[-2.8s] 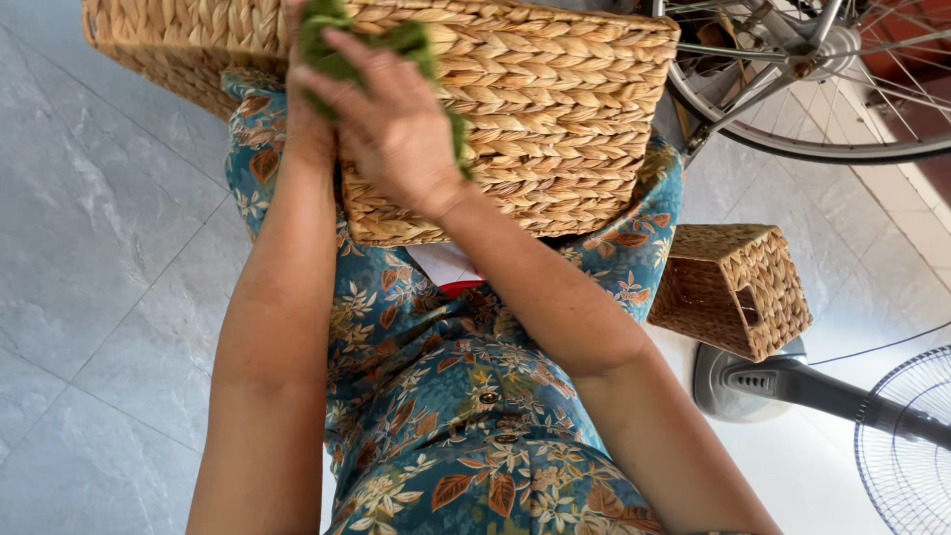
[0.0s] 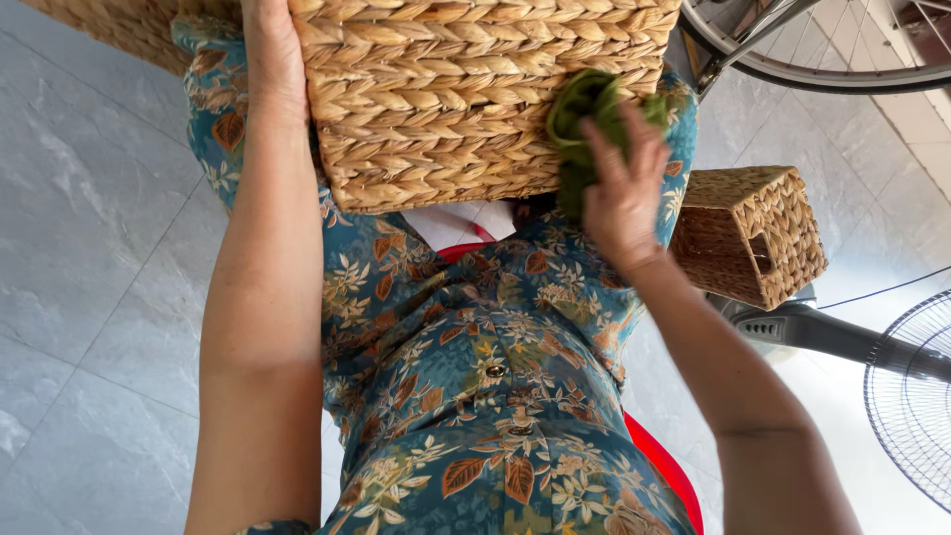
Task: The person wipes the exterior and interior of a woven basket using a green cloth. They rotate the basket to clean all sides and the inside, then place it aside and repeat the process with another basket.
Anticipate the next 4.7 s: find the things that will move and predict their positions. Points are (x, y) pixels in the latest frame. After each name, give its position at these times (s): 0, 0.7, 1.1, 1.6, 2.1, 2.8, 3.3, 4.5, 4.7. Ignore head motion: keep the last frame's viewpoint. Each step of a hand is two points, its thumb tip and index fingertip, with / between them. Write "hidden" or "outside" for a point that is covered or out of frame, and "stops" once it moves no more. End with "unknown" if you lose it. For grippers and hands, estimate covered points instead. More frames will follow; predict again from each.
woven rectangular basket: (483, 82) (461, 85) (461, 74) (452, 81) (451, 78) (470, 79) (468, 82) stops
green cloth: (594, 131) (446, 172) (611, 111) (581, 89) outside outside (477, 48) (488, 145) (352, 195)
right hand: (609, 173)/(582, 122) (478, 206)/(453, 179) (601, 160)/(604, 110) (628, 85)/(639, 38) (447, 65)/(438, 5) (457, 80)/(437, 14) (527, 62)/outside (505, 197)/(484, 169) (382, 244)/(351, 232)

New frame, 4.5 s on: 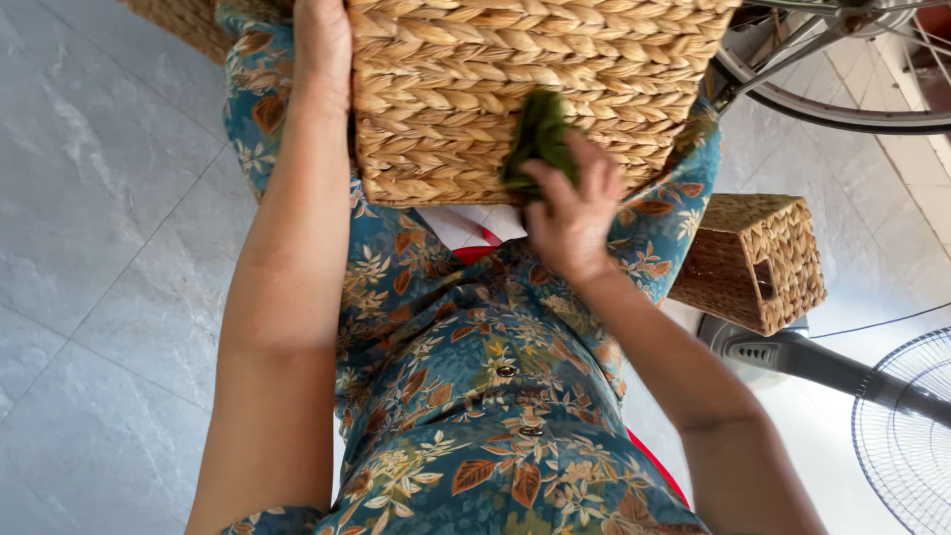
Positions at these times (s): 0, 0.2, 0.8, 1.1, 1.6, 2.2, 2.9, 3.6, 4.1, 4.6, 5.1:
woven rectangular basket: (527, 83) (528, 84) (524, 86) (548, 92) (558, 108) (549, 145) (572, 117) (590, 109) (581, 115) (576, 105) (580, 103)
green cloth: (539, 144) (402, 179) (641, 152) (693, 169) (692, 227) (693, 219) (706, 264) (459, 182) (526, 165) (570, 162) (584, 165)
right hand: (548, 198)/(533, 168) (423, 231)/(396, 216) (667, 169)/(673, 133) (732, 154)/(727, 114) (721, 210)/(714, 172) (728, 216)/(729, 173) (726, 257)/(729, 213) (472, 202)/(471, 171) (531, 188)/(542, 170) (587, 168)/(598, 151) (604, 165)/(616, 155)

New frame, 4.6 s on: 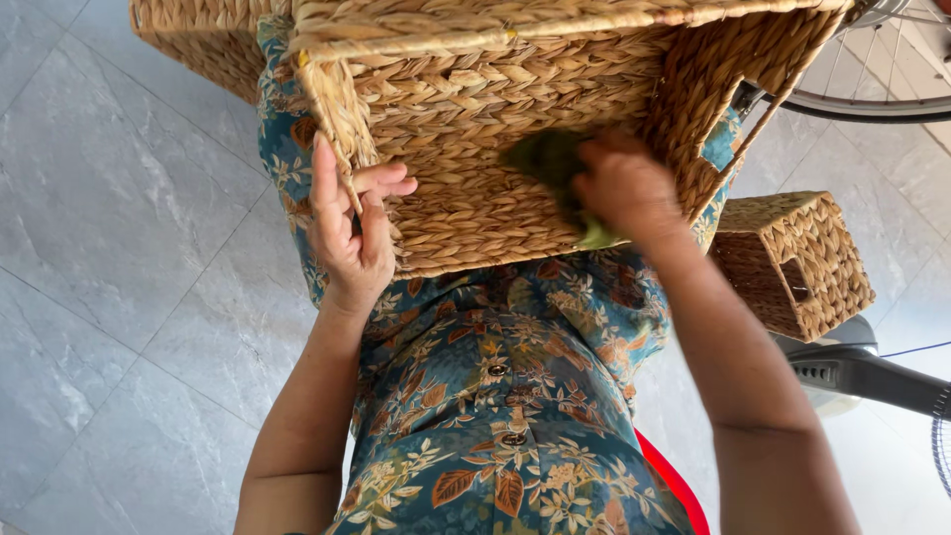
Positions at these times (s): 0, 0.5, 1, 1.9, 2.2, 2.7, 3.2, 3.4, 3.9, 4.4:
woven rectangular basket: (542, 119) (546, 116) (547, 114) (551, 109) (565, 105) (568, 108) (542, 111) (544, 108) (555, 111) (533, 108)
green cloth: (560, 175) (574, 178) (578, 177) (585, 175) (583, 173) (603, 237) (442, 174) (418, 172) (559, 172) (429, 194)
left hand: (369, 187)/(317, 139) (387, 183)/(352, 135) (510, 518)/(548, 509) (615, 471)/(681, 464) (714, 454)/(796, 458) (545, 190)/(573, 143) (355, 155)/(325, 90) (355, 161)/(315, 87) (366, 148)/(320, 89) (364, 168)/(311, 91)
right hand: (577, 181)/(588, 163) (593, 177)/(605, 166) (598, 176)/(608, 164) (602, 174)/(613, 163) (595, 173)/(606, 160) (589, 170)/(614, 156) (461, 196)/(436, 170) (450, 199)/(425, 165) (575, 176)/(588, 172) (451, 199)/(440, 169)

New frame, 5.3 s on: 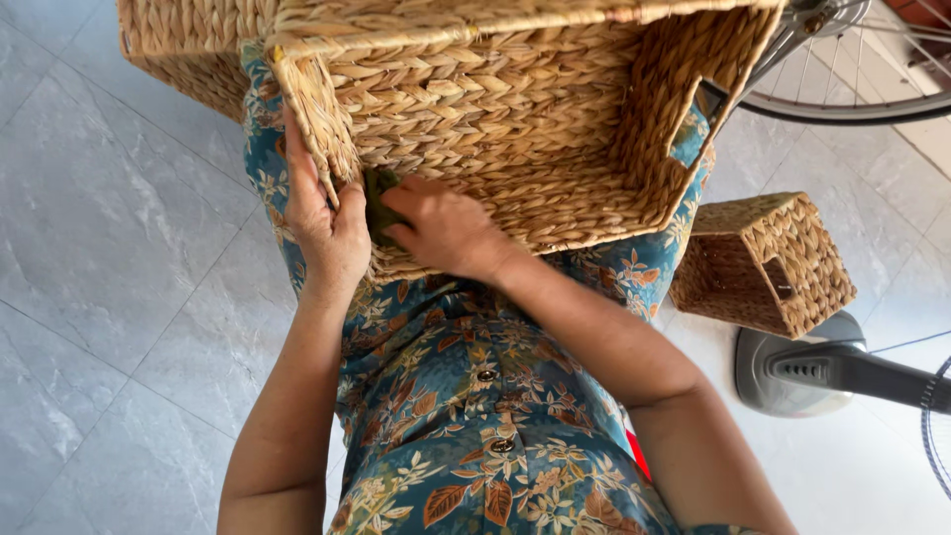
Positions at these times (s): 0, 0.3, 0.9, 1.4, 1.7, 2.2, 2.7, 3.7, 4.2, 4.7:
woven rectangular basket: (505, 122) (509, 126) (511, 121) (518, 119) (515, 113) (509, 110) (493, 90) (468, 110) (499, 141) (488, 143)
green cloth: (383, 205) (558, 181) (382, 207) (565, 186) (534, 184) (460, 203) (528, 249) (427, 235) (495, 215) (496, 224)
left hand: (347, 179)/(288, 116) (347, 177)/(293, 118) (339, 178)/(289, 111) (362, 188)/(304, 126) (372, 203)/(339, 155) (375, 211)/(355, 175) (350, 60)/(361, 9) (380, 167)/(265, 86) (381, 153)/(285, 37) (380, 162)/(274, 51)
right hand: (375, 223)/(378, 194) (561, 177)/(576, 160) (391, 239)/(390, 200) (568, 185)/(578, 160) (535, 188)/(540, 168) (472, 201)/(465, 181) (534, 244)/(534, 216) (433, 264)/(433, 236) (502, 226)/(509, 211) (514, 226)/(509, 202)

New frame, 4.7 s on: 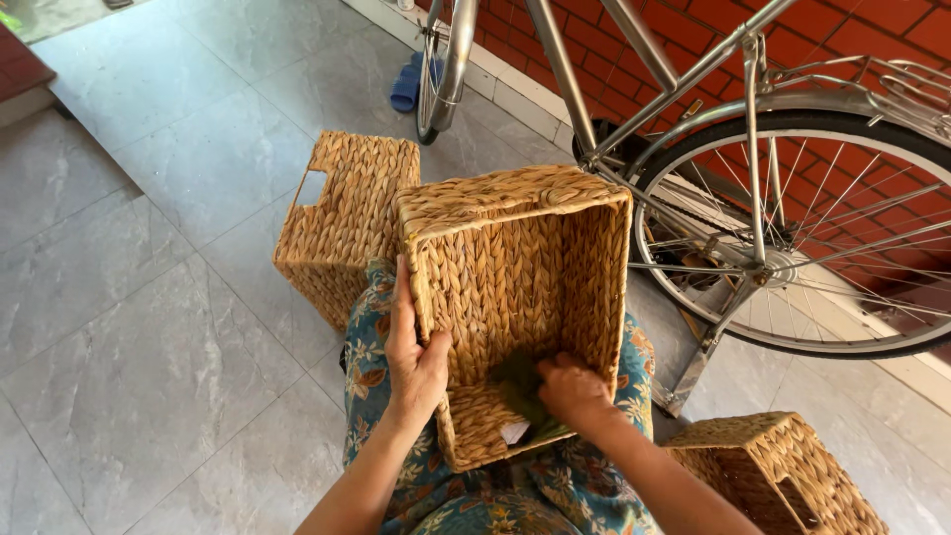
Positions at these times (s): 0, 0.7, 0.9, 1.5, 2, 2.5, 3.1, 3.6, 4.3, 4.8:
woven rectangular basket: (516, 309) (521, 301) (533, 297) (531, 294) (536, 290) (532, 287) (546, 258) (548, 256) (556, 264) (549, 272)
green cloth: (523, 386) (524, 386) (516, 385) (525, 381) (505, 386) (462, 391) (526, 361) (480, 375) (469, 356) (517, 380)
left hand: (445, 319)/(402, 256) (446, 320)/(407, 252) (455, 318)/(416, 253) (442, 317)/(411, 253) (445, 317)/(416, 249) (450, 312)/(413, 257) (460, 310)/(441, 252) (458, 303)/(433, 247) (462, 293)/(440, 249) (465, 289)/(440, 249)
right hand: (537, 388)/(534, 369) (533, 385)/(539, 364) (520, 389)/(527, 371) (532, 380)/(539, 368) (529, 386)/(534, 378) (460, 399)/(461, 380) (532, 359)/(530, 332) (471, 375)/(469, 343) (461, 375)/(461, 357) (537, 379)/(536, 368)

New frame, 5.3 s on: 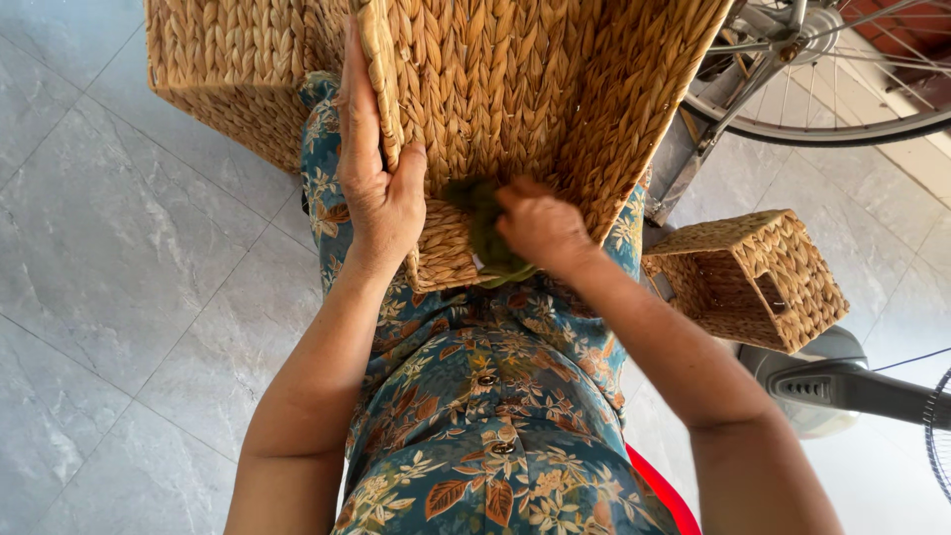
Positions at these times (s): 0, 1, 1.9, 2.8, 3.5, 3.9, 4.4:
woven rectangular basket: (528, 97) (542, 86) (536, 94) (531, 99) (542, 90) (556, 145) (551, 174)
green cloth: (487, 230) (508, 233) (473, 225) (429, 244) (523, 235) (510, 252) (455, 251)
left hand: (410, 126)/(362, 62) (408, 127)/(363, 54) (413, 123)/(364, 54) (399, 121)/(361, 49) (430, 227)/(395, 183) (417, 162)/(426, 111) (427, 103)/(465, 105)
right hand: (515, 232)/(517, 204) (507, 208)/(521, 192) (477, 231)/(472, 205) (426, 252)/(424, 223) (531, 228)/(541, 195) (528, 236)/(524, 204) (450, 256)/(459, 221)

